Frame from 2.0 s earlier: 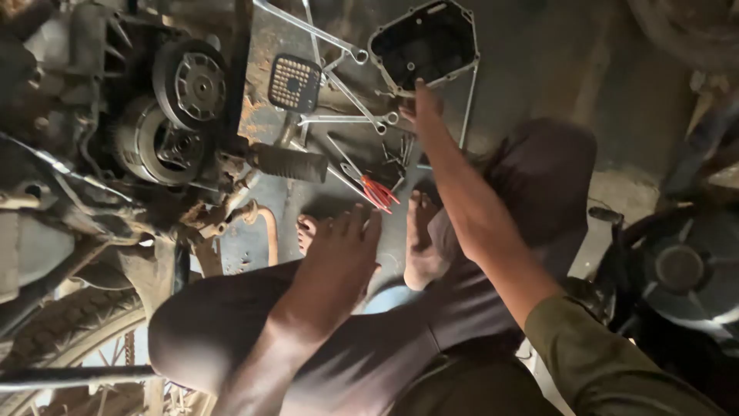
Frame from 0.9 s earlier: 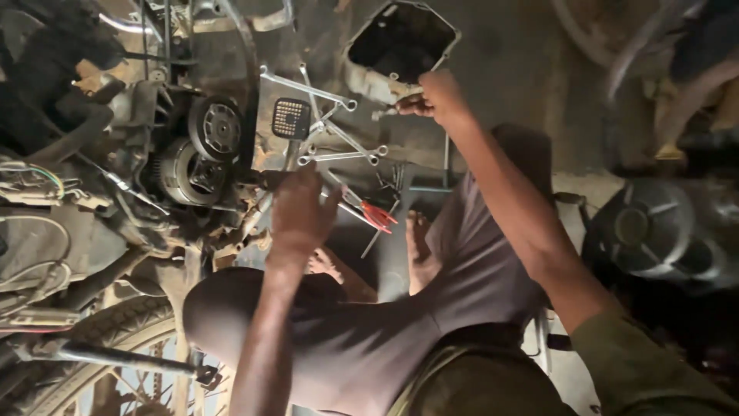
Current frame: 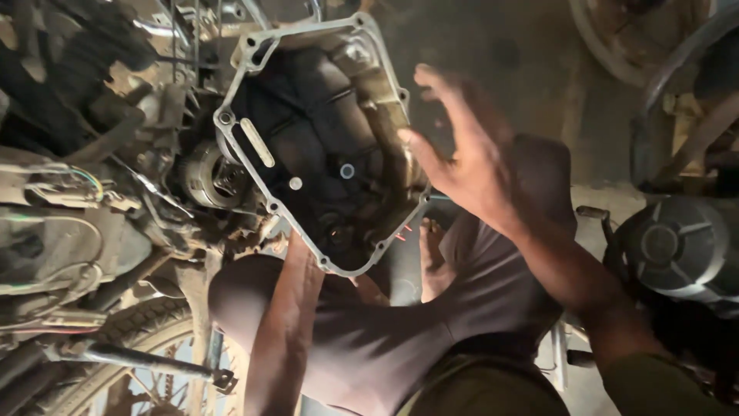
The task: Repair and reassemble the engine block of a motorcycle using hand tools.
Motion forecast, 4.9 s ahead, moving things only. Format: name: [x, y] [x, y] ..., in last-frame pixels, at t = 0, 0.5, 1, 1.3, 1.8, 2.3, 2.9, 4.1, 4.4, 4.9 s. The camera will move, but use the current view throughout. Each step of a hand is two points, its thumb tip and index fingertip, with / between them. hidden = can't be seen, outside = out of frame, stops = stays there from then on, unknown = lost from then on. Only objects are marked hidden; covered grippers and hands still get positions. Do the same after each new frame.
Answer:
gray metal engine clutch cover: [323, 144] [347, 148] [328, 141] [313, 129] [307, 125] [307, 128] [310, 128] [339, 159] [365, 137] [322, 115]
left hand: [284, 152]/[326, 148] [307, 177]/[339, 179] [314, 175]/[334, 169] [307, 165]/[329, 158] [296, 187]/[320, 177] [273, 216]/[299, 203] [270, 223]/[295, 207] [298, 168]/[318, 151] [273, 149]/[317, 120] [269, 156]/[311, 123]
right hand: [395, 138]/[413, 90] [367, 181]/[361, 159] [374, 173]/[353, 151] [440, 105]/[441, 84] [393, 206]/[388, 202] [388, 212]/[382, 213] [385, 205]/[383, 208] [432, 223]/[421, 238] [435, 210]/[427, 224] [395, 209]/[405, 185]

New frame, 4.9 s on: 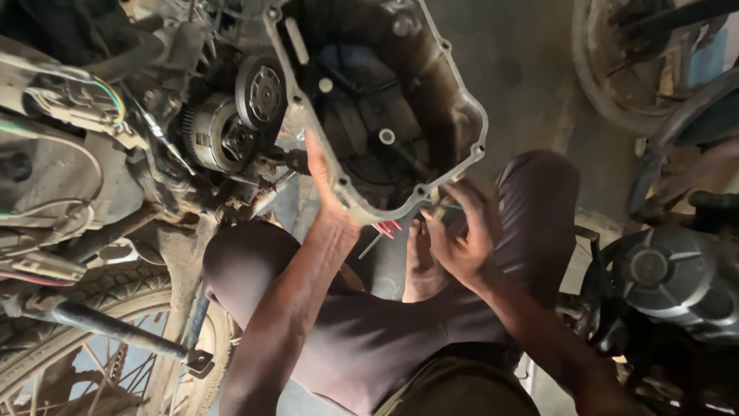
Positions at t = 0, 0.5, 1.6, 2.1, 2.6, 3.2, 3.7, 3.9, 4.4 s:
gray metal engine clutch cover: [375, 98] [363, 113] [346, 104] [368, 109] [382, 108] [353, 108] [356, 110] [355, 111] [358, 104]
left hand: [311, 129]/[361, 104] [310, 120]/[360, 95] [309, 121]/[359, 104] [308, 125]/[341, 121] [304, 119]/[348, 114] [274, 116]/[333, 88] [278, 121]/[341, 99] [280, 119]/[340, 95] [288, 128]/[346, 119]
right hand: [430, 206]/[450, 183] [439, 215]/[445, 197] [473, 209]/[491, 197] [402, 181]/[378, 168] [403, 188]/[382, 176] [442, 189]/[441, 174] [404, 219]/[399, 200] [443, 198]/[444, 192] [381, 175]/[372, 165]

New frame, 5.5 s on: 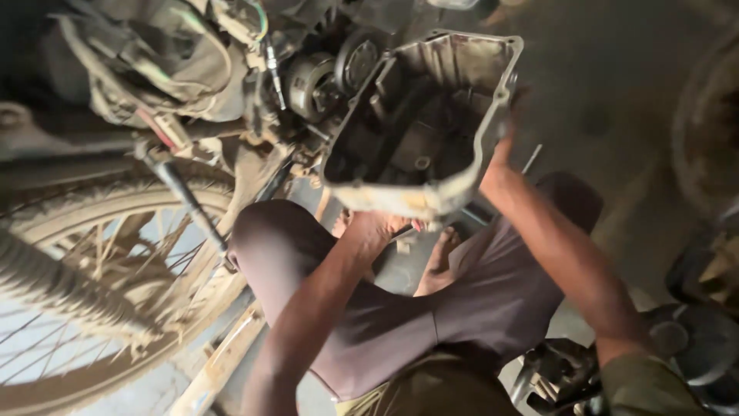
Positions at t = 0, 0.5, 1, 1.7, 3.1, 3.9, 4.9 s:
gray metal engine clutch cover: [421, 127] [393, 136] [398, 126] [385, 102] [370, 104] [358, 98] [350, 96]
left hand: [354, 155]/[380, 143] [332, 177]/[350, 164] [332, 180]/[350, 162] [335, 164]/[349, 158] [332, 163]/[344, 154] [325, 166]/[332, 155] [325, 166]/[326, 162]
right hand: [516, 91]/[482, 84] [469, 94]/[437, 93] [459, 71]/[434, 76] [436, 44]/[417, 66] [435, 53]/[434, 67] [419, 84]/[423, 68] [397, 95]/[419, 62]

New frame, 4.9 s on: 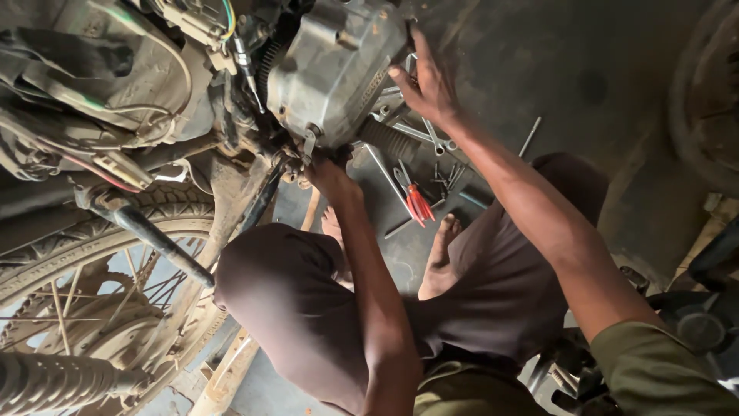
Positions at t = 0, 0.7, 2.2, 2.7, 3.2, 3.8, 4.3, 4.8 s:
gray metal engine clutch cover: [337, 69] [334, 70] [320, 77] [319, 75] [325, 69] stops
right hand: [393, 66]/[416, 25] [393, 64]/[416, 18] [371, 78]/[388, 18] [369, 80]/[390, 22] [372, 70]/[394, 33] [358, 78]/[388, 16] [360, 80]/[385, 8] [359, 77]/[389, 12]

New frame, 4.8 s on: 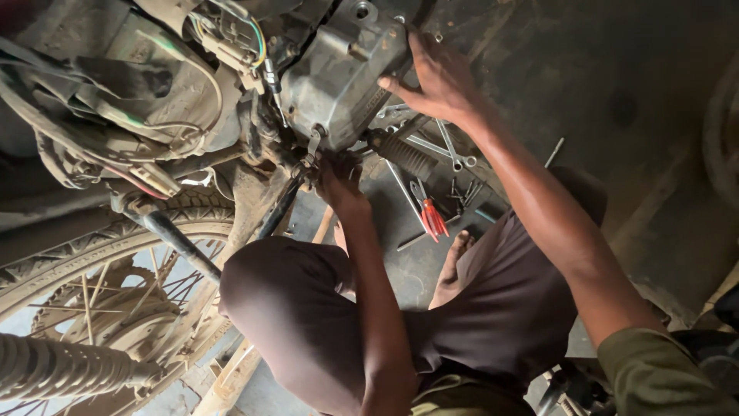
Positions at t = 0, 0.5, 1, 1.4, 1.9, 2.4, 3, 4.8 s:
gray metal engine clutch cover: [346, 75] [344, 72] [340, 72] [337, 74] [334, 73] [331, 69] [338, 68] [325, 79]
left hand: [322, 158]/[325, 157] [319, 156]/[327, 152] [317, 155]/[321, 149] [317, 154]/[325, 152] [324, 158]/[328, 155] [325, 156]/[333, 149] [328, 154]/[333, 142] [326, 175]/[329, 176]
right hand: [381, 83]/[412, 21] [381, 77]/[404, 11] [381, 90]/[405, 18] [382, 83]/[406, 13] [374, 91]/[399, 13] [371, 103]/[399, 11] [377, 89]/[407, 29] unknown

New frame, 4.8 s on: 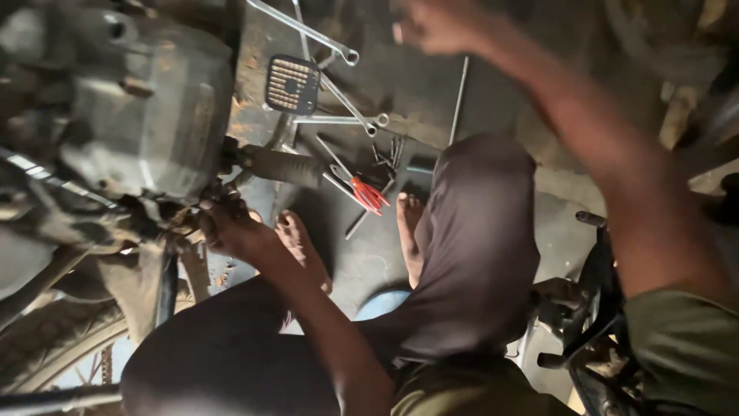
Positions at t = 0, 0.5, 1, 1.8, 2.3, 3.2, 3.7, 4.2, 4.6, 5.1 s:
bunch of long steel bolts: [389, 155] [389, 155] [389, 131] [379, 123] [384, 137] [402, 127] outside outside [60, 409] outside
left hand: [203, 203]/[212, 199] [204, 172]/[211, 166] [202, 170]/[204, 163] [233, 173]/[250, 155] [243, 171]/[256, 145] [335, 146]/[354, 141] [54, 269]/[91, 186] outside [104, 233]/[125, 216] [91, 256]/[106, 232]

